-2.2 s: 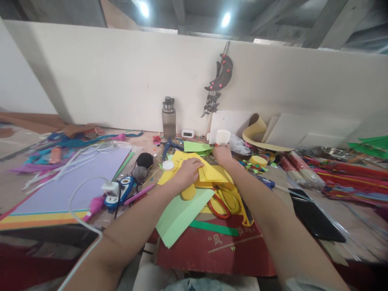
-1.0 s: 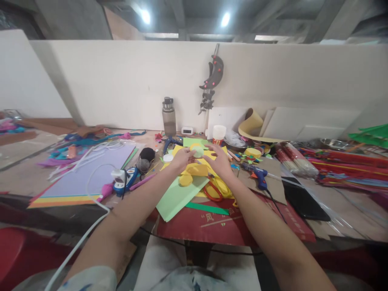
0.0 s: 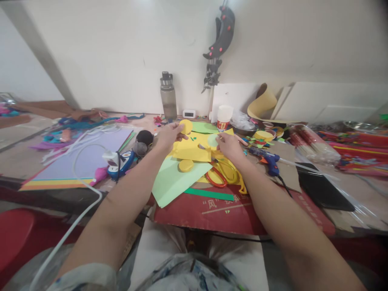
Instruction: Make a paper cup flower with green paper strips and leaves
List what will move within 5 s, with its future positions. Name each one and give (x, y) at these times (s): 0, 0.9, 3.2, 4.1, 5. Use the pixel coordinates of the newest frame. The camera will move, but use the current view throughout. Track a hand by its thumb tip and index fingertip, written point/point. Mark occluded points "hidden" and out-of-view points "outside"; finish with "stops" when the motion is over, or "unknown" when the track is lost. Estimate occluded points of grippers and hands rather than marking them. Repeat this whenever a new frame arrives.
yellow paper circle: (186, 126) (194, 142) hidden hidden hidden
light green paper circle: (213, 141) (212, 144) hidden (202, 137) (203, 138)
left hand: (185, 124)/(184, 129) (193, 141)/(192, 138) (167, 142)/(170, 142) (199, 135)/(197, 132) (203, 140)/(203, 134)

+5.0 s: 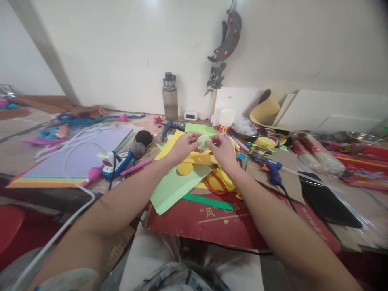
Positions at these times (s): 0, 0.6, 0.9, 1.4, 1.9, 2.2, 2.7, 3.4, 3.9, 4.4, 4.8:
left hand: (204, 143)/(204, 137) (203, 146)/(202, 140) (202, 145)/(201, 140) (200, 134)/(201, 139) (201, 134)/(205, 136) (201, 134)/(206, 135) (201, 134)/(206, 136) (204, 145)/(207, 139) (205, 145)/(206, 139) stops
right hand: (207, 142)/(209, 141) (204, 142)/(208, 144) (204, 143)/(207, 136) (201, 149)/(201, 136) (199, 150)/(200, 137) (199, 150)/(201, 136) (200, 149)/(203, 137) (200, 150)/(202, 137) (203, 146)/(204, 135) (205, 146)/(205, 136) (207, 144)/(206, 139)

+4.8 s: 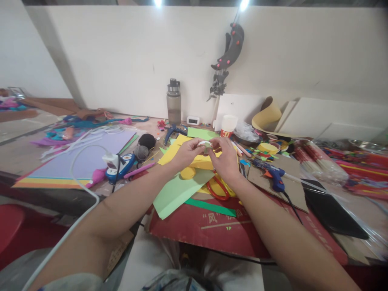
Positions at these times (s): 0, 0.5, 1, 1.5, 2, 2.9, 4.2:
light green paper circle: (205, 147) (206, 147) (202, 141) (195, 144) (195, 150) (194, 150) (205, 151)
dark green paper strip: (210, 207) (210, 207) (210, 207) (210, 207) (210, 207) (204, 209) (220, 143)
left hand: (209, 147)/(209, 146) (205, 145)/(206, 144) (201, 138)/(200, 140) (193, 141)/(192, 141) (192, 148)/(190, 149) (190, 151)/(190, 148) (204, 147)/(202, 145)
right hand: (210, 148)/(209, 143) (210, 148)/(212, 144) (215, 144)/(217, 135) (213, 146)/(211, 145) (198, 198)/(201, 194) (210, 209)/(201, 204) (210, 152)/(214, 145)

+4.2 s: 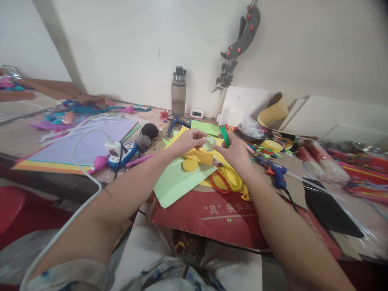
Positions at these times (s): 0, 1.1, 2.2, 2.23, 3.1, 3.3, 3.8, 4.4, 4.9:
dark green paper strip: (225, 137) (221, 140) (224, 147) (224, 147) (216, 144) (215, 145) (211, 144) (199, 144) (199, 146)
red-handled scissors: (221, 178) (221, 178) (221, 178) (221, 178) (221, 178) (221, 178) (221, 178) (220, 178) (231, 172)
left hand: (207, 140)/(206, 138) (212, 145)/(207, 144) (211, 144)/(212, 142) (211, 143)/(211, 142) (212, 144)/(213, 140) (215, 146)/(213, 146) (214, 143)/(207, 145) (201, 142)/(197, 143) (201, 144)/(196, 145)
right hand: (213, 145)/(218, 138) (216, 147)/(221, 149) (210, 143)/(219, 145) (212, 140)/(219, 144) (216, 139)/(222, 142) (216, 138)/(222, 142) (214, 137)/(219, 145) (214, 170)/(220, 165) (246, 174)/(240, 163)

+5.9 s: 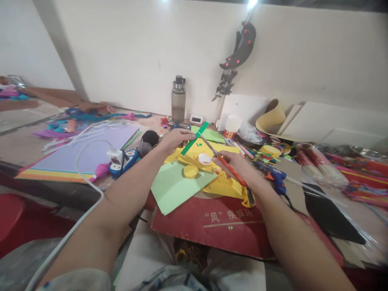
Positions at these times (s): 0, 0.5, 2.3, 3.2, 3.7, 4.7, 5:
dark green paper strip: (195, 139) (198, 142) (187, 157) stops
red-handled scissors: (222, 161) (224, 162) (228, 164) (223, 163) (230, 145) (229, 150) (228, 152)
small dark green paper piece: hidden hidden (200, 146) (201, 146) (202, 146) (209, 130) (207, 136)
left hand: (198, 138)/(196, 138) (201, 141)/(199, 141) (193, 146)/(186, 148) unknown
right hand: (212, 160)/(215, 164) (212, 162)/(215, 168) (223, 159)/(227, 162) (225, 166)/(228, 160) (229, 151)/(229, 140) unknown

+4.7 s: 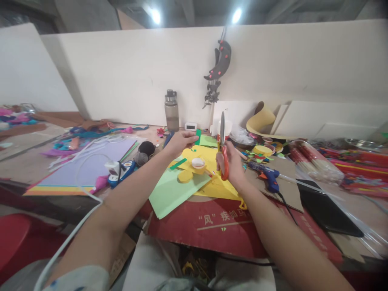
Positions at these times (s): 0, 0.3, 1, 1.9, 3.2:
red-handled scissors: (217, 154) (216, 155) (212, 162) stops
small dark green paper piece: (198, 137) (196, 142) (195, 142) (198, 145) (196, 142)
left hand: (200, 138)/(196, 140) (200, 143)/(195, 141) (199, 143)/(197, 142) (201, 146)/(197, 145) (197, 146)/(197, 144)

